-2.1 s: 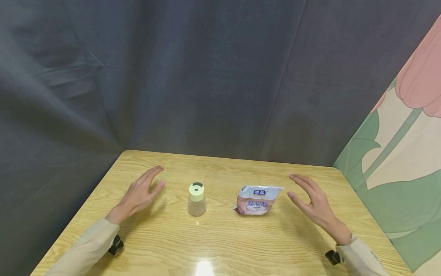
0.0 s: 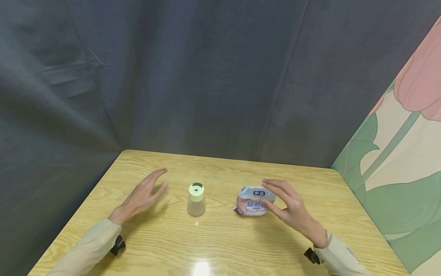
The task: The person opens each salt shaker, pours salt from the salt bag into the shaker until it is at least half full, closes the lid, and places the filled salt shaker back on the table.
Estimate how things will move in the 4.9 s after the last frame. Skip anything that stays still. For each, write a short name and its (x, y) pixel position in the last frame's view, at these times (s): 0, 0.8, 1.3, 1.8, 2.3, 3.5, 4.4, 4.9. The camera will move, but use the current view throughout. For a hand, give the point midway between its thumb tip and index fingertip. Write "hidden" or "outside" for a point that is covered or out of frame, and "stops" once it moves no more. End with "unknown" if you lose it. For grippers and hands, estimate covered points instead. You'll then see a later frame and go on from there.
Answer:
left hand: (172, 178) (174, 179) (177, 181) (178, 183) (179, 184) (183, 189) (197, 196) (202, 197)
right hand: (268, 193) (256, 196) (249, 201) (242, 203) (237, 204) (228, 204) (222, 205) (222, 208)

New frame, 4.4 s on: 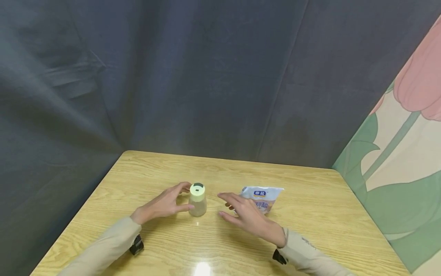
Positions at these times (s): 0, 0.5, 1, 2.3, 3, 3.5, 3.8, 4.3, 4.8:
pale green shaker lid: (197, 190) (197, 191) (200, 192) (211, 202) (211, 201) (208, 206) (209, 204) (206, 199) (207, 199)
left hand: (198, 196) (202, 197) (207, 198) (216, 208) (219, 210) (218, 212) (219, 211) (217, 209) (217, 208)
right hand: (223, 205) (222, 207) (222, 207) (212, 202) (214, 204) (208, 207) (209, 204) (208, 199) (210, 199)

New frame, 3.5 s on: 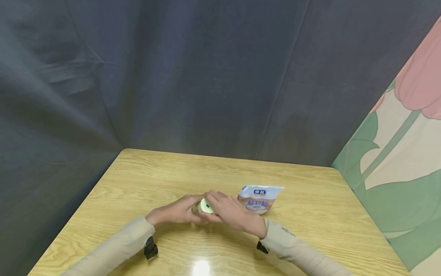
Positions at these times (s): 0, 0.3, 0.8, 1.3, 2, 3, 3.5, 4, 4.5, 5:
right hand: (208, 206) (208, 203) (208, 198) stops

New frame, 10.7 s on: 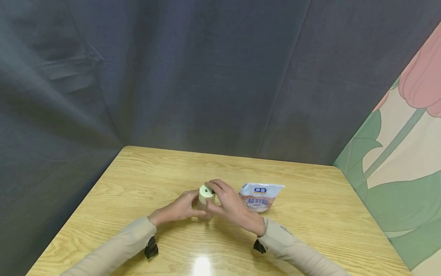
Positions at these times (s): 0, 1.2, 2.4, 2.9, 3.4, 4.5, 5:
pale green shaker lid: (207, 192) (213, 195) (222, 209) (223, 225) (223, 232) (224, 236) (224, 235)
right hand: (210, 192) (216, 194) (224, 210) (225, 227) (226, 233) (227, 238) (224, 234)

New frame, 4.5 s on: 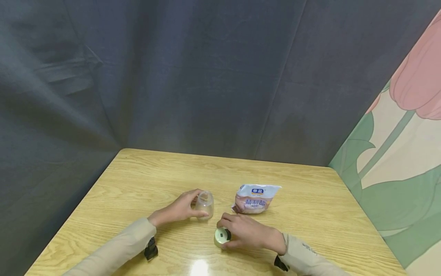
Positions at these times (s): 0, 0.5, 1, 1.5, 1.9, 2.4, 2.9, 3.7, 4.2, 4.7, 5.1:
right hand: (225, 238) (222, 234) (222, 225) (224, 222) (228, 214) (235, 207) (240, 198) (254, 179) (267, 178) (270, 180) (262, 187)

